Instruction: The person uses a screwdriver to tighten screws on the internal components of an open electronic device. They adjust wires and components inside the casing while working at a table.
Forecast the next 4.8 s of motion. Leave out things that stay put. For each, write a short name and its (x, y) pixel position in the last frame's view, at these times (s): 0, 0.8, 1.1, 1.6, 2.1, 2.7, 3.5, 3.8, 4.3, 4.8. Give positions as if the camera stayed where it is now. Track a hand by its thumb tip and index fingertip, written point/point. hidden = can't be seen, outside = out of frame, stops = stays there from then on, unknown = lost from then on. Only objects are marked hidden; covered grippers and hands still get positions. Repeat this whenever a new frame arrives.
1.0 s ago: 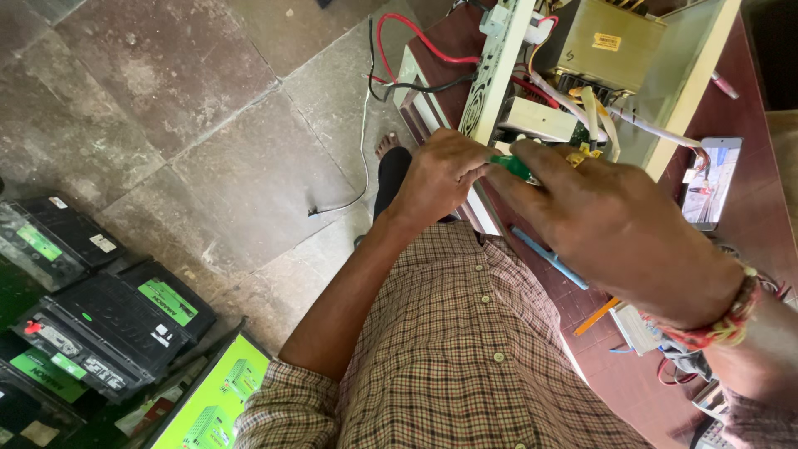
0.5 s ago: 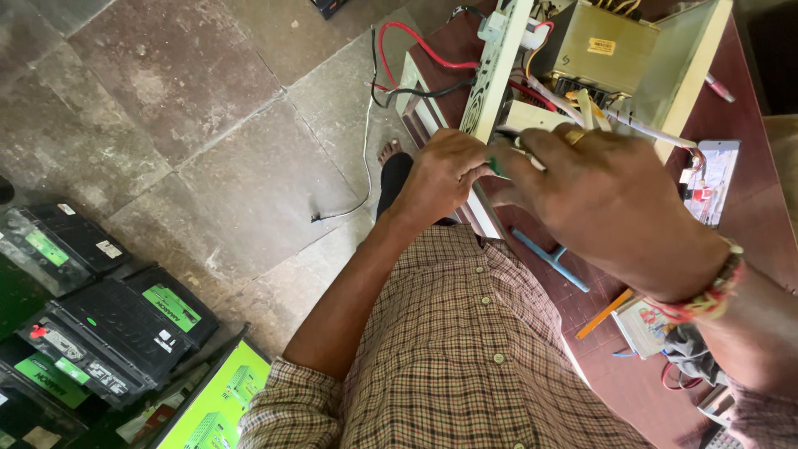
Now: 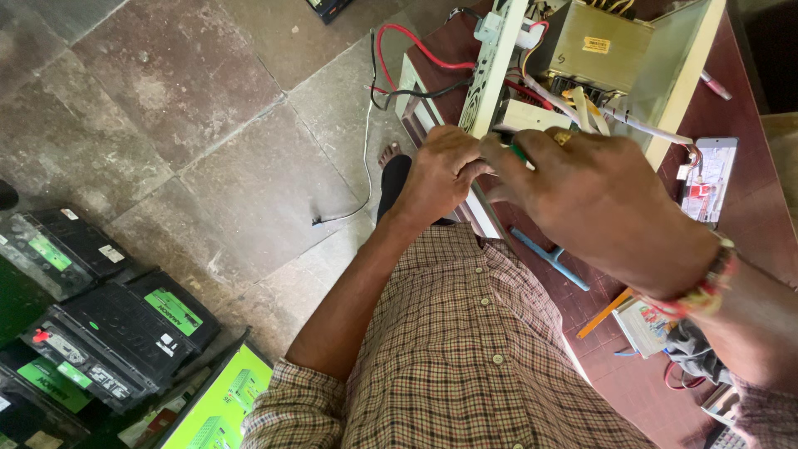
green-handled screwdriver: (514, 150) (494, 168) (501, 169) (511, 161) (519, 153) (496, 155) (503, 137) (495, 154) (523, 150) (524, 144)
left hand: (489, 166)/(488, 157) (488, 171)/(492, 153) (474, 167)/(485, 154) (484, 167)/(497, 149) (485, 169)/(497, 146) (484, 168)/(495, 138) (473, 161)/(489, 125) (500, 181)/(503, 142) (495, 176)/(516, 124) (485, 174)/(512, 131)
right hand: (515, 188)/(516, 151) (487, 184)/(521, 174) (532, 209)/(504, 162) (539, 202)/(509, 160) (532, 186)/(513, 148) (492, 175)/(527, 144) (521, 171)/(494, 131) (520, 161)/(507, 126) (533, 183)/(519, 145) (521, 175)/(526, 145)

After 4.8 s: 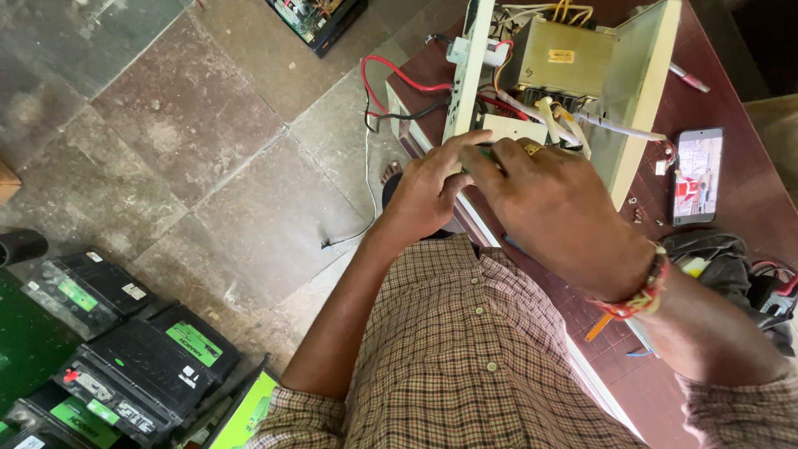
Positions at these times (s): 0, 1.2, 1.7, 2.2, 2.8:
green-handled screwdriver: (484, 152) (468, 173) (470, 180) stops
left hand: (463, 183)/(481, 140) (467, 186)/(472, 153) (467, 188)/(478, 161) (467, 193)/(468, 171) (472, 187)/(474, 168)
right hand: (486, 181)/(486, 152) (491, 187)/(495, 167) (481, 190)/(494, 172) (496, 212)/(473, 170) (499, 203)/(484, 163)

